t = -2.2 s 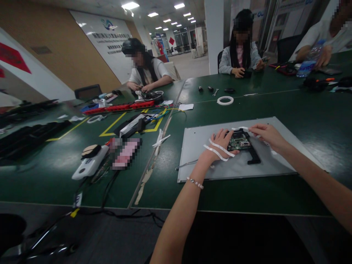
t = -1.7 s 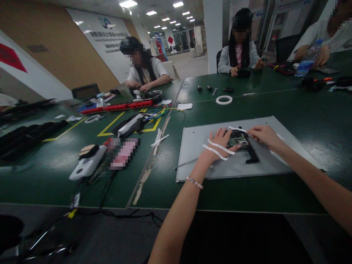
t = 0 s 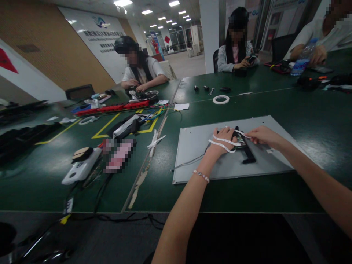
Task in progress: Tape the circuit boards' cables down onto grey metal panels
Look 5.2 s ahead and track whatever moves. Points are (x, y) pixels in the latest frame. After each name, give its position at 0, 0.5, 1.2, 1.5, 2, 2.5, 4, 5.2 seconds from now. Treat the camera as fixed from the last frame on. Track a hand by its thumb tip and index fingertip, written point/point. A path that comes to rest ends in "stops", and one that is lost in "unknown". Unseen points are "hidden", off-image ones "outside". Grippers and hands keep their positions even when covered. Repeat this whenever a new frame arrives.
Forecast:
white tape strip: (226, 141) (226, 141) (226, 141) (226, 141) (226, 141) (226, 141) (224, 140) (236, 125)
white tape strip: (222, 145) (222, 145) (222, 146) (222, 146) (223, 146) (222, 146) (222, 146) (204, 142)
left hand: (234, 137)/(235, 131) (235, 137)/(234, 130) (235, 137)/(234, 131) (235, 137)/(234, 131) (235, 137)/(234, 131) (235, 137)/(234, 131) (235, 141)/(233, 132) (215, 128)/(217, 124)
right hand: (244, 136)/(249, 141) (245, 135)/(252, 140) (246, 136)/(251, 143) (247, 135)/(252, 142) (247, 137)/(251, 140) (254, 138)/(254, 141) (233, 144)/(232, 142) (248, 127)/(246, 126)

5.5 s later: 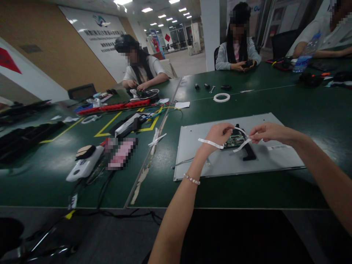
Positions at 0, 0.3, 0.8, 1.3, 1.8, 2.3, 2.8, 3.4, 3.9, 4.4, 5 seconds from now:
white tape strip: (211, 143) (219, 149) (224, 152) (225, 153) (225, 152) (224, 151) (220, 149) (217, 146) (216, 146) (216, 144) (225, 124)
left hand: (230, 131)/(234, 129) (242, 144)/(249, 143) (242, 148)/(252, 146) (242, 150)/(252, 145) (245, 147)/(247, 141) (239, 148)/(238, 151) (235, 150)/(235, 153) (227, 135)/(225, 133) (221, 131)/(221, 132) (222, 130)/(222, 129) (220, 119)/(224, 129)
right hand: (251, 138)/(250, 140) (252, 141)/(252, 143) (253, 145)/(252, 145) (258, 143)/(259, 142) (253, 145)/(256, 148) (255, 145)/(257, 148) (257, 142)/(261, 145) (231, 143)/(230, 141) (234, 155)/(222, 151) (236, 148)/(232, 154) (239, 132)/(236, 133)

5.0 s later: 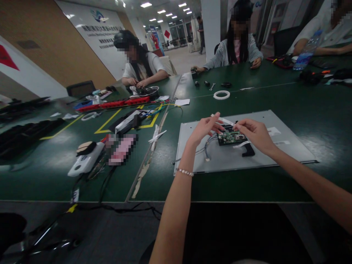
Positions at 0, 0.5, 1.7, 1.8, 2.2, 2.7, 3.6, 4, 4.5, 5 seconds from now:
white tape strip: (224, 120) (221, 124) (224, 124) (230, 125) (232, 124) (231, 120) (233, 123) (231, 123) (227, 122) (225, 126)
left hand: (220, 115)/(223, 125) (222, 121)/(221, 127) (220, 118)/(222, 121) (224, 118)/(226, 120) (232, 120)/(233, 124) (222, 114)/(223, 110) (232, 126)/(233, 126) (224, 121)/(226, 122) (219, 116)/(220, 121) (218, 119)/(219, 126)
right hand: (238, 128)/(235, 129) (235, 135)/(230, 132) (236, 134)/(229, 124) (238, 128)/(233, 120) (236, 129)/(236, 129) (240, 125)/(239, 126) (239, 127)/(236, 125) (241, 127)/(237, 120) (240, 129)/(232, 124) (236, 134)/(229, 132)

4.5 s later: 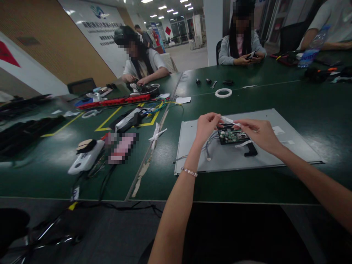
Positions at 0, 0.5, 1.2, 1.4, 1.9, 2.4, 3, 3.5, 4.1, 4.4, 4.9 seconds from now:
white tape strip: (228, 120) (226, 124) (225, 122) (229, 120) (224, 122) (215, 132) (213, 135) (213, 135) (213, 130) (212, 133) (212, 134)
grey cable bundle: (203, 147) (203, 147) (203, 147) (203, 147) (206, 140) stops
left hand: (220, 115)/(222, 119) (220, 117)/(220, 125) (218, 120)/(215, 123) (220, 133)/(217, 125) (206, 146)/(212, 133) (203, 144)/(213, 134) (201, 142)/(214, 134) (201, 142)/(215, 134) (201, 142)/(214, 131) (201, 142)/(214, 131) (201, 142)/(214, 134)
right hand: (242, 128)/(234, 123) (238, 133)/(231, 131) (239, 129)/(232, 127) (241, 127)/(234, 124) (235, 132)/(227, 128) (225, 141)/(217, 136) (222, 144)/(215, 141) (221, 144)/(214, 141) (220, 140)/(214, 138) (219, 141)/(213, 139) (218, 144)/(213, 142)

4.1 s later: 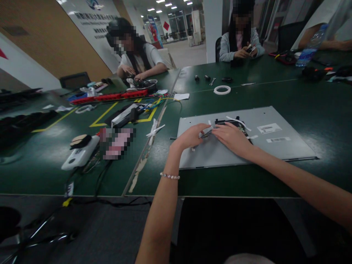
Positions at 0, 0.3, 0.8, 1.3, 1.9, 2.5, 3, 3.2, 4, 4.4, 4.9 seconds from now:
white tape strip: (211, 127) (210, 130) (210, 130) (212, 134) (213, 136) (213, 136) (210, 135) stops
left hand: (198, 139)/(212, 127) (199, 139)/(212, 128) (199, 139)/(212, 131) (201, 139)/(210, 128) (203, 134)/(209, 127) (204, 134)/(209, 126) (204, 131)/(204, 120) (203, 129)/(204, 117) (201, 130)/(202, 119) stops
right hand: (217, 137)/(211, 135) (217, 138)/(211, 135) (216, 140)/(211, 138) (213, 149)/(210, 143) (218, 151)/(217, 150) (220, 150)/(218, 151) (228, 138)/(221, 130) (237, 127)/(232, 120) (247, 121)/(244, 118) (245, 125)/(242, 123) (245, 126)/(242, 124)

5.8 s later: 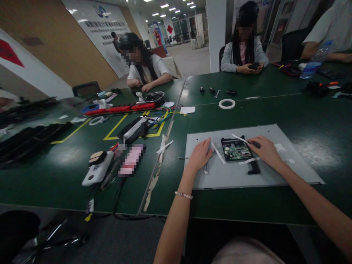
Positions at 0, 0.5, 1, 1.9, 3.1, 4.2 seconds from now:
white tape strip: (240, 139) (241, 139) (241, 139) (248, 133) (232, 156) (234, 153)
left hand: (213, 150)/(212, 138) (213, 150)/(212, 139) (214, 150)/(212, 140) (213, 147)/(213, 137) (229, 156)/(233, 157) (226, 153)/(230, 149)
right hand: (249, 144)/(247, 142) (249, 144)/(247, 143) (249, 143)/(250, 143) (257, 137)/(258, 138) (240, 158)/(237, 158) (243, 155)/(238, 154)

